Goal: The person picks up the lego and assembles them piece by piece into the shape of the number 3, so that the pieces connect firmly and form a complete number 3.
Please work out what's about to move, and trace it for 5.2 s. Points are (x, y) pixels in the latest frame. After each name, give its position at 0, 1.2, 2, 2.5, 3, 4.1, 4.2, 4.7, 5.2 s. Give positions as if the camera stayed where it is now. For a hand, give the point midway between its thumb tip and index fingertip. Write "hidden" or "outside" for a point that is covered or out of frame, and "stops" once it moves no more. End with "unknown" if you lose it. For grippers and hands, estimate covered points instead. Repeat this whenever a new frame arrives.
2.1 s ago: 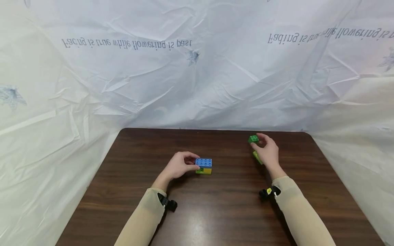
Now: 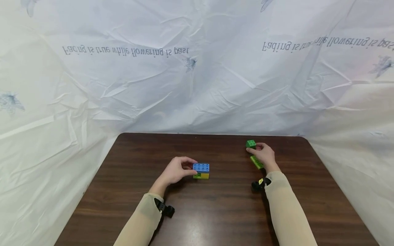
green square lego brick: (251, 144) (251, 144) (251, 145) (251, 145) (251, 145) (245, 141) (242, 142) (230, 145) (218, 154)
right hand: (255, 147) (254, 146) (256, 148) (255, 148) (256, 148) (248, 144) (246, 144) (232, 148) (220, 156)

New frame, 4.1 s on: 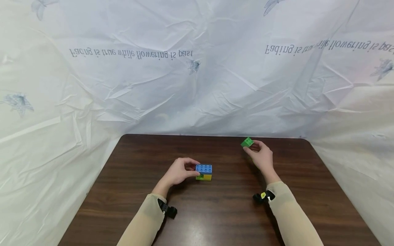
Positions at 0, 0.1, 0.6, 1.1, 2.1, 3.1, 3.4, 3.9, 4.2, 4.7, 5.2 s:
green square lego brick: (247, 143) (244, 144) (233, 147) (221, 155) (217, 162) (209, 163) stops
right hand: (250, 145) (248, 146) (235, 149) (223, 158) (218, 167) (210, 166) stops

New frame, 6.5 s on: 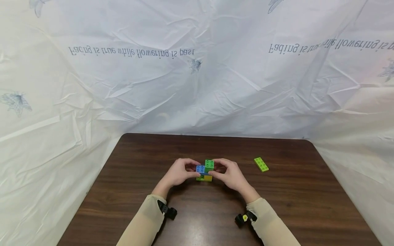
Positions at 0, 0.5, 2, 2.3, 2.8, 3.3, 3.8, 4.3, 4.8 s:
right hand: (211, 169) (211, 168) (213, 168) (213, 168) (213, 168) (213, 168) (214, 168) (225, 166) (241, 161)

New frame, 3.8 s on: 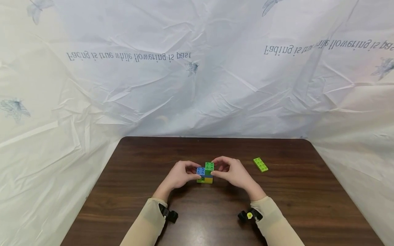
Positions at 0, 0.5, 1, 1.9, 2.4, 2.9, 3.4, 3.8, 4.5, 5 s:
lime green flat lego plate: (260, 165) (260, 165) (260, 164) (260, 164) (260, 165) (261, 165) (259, 166) (259, 166) (250, 161) (228, 159)
right hand: (213, 170) (224, 167) (240, 162) (267, 166) (266, 169) (266, 169) (266, 170) (267, 170) (257, 165) (236, 163)

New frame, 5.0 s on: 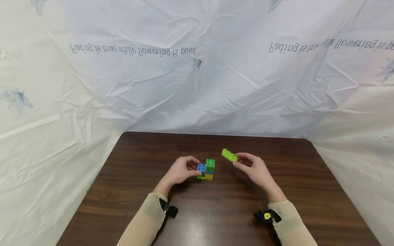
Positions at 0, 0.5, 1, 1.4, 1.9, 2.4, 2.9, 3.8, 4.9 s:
lime green flat lego plate: (230, 156) (216, 157) (211, 158) (209, 157) (207, 159) stops
right hand: (237, 160) (223, 161) (219, 161) (216, 160) (214, 161) (214, 161) stops

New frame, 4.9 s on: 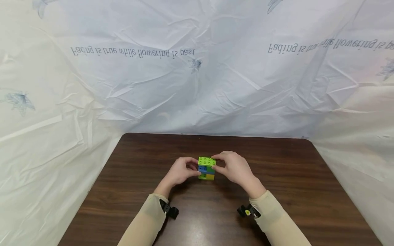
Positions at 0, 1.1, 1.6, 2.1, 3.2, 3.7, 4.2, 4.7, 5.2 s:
green square lego brick: (210, 169) (210, 169) (211, 169) (211, 170) (213, 165) (213, 165) (213, 165) (213, 162) (214, 161)
right hand: (213, 165) (214, 165) (214, 171) (216, 173) (217, 171) stops

